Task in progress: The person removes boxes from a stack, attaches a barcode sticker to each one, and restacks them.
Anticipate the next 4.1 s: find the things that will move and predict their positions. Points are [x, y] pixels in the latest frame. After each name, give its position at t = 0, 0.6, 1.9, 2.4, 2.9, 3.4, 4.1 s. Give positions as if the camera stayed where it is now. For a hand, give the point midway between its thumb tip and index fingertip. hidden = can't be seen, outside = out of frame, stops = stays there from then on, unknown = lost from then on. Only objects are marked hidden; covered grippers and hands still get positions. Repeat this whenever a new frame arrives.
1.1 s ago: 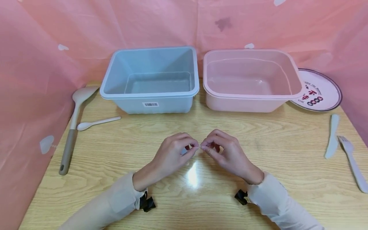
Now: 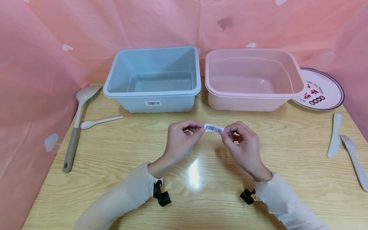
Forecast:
white barcode sticker: [213, 129] [235, 120] [249, 104] stops
left hand: [211, 128] [231, 119] [249, 103] [247, 103] [248, 107] [252, 108] [248, 113]
right hand: [229, 134] [250, 123] [262, 108] [263, 105] [260, 106] [259, 105] [256, 109]

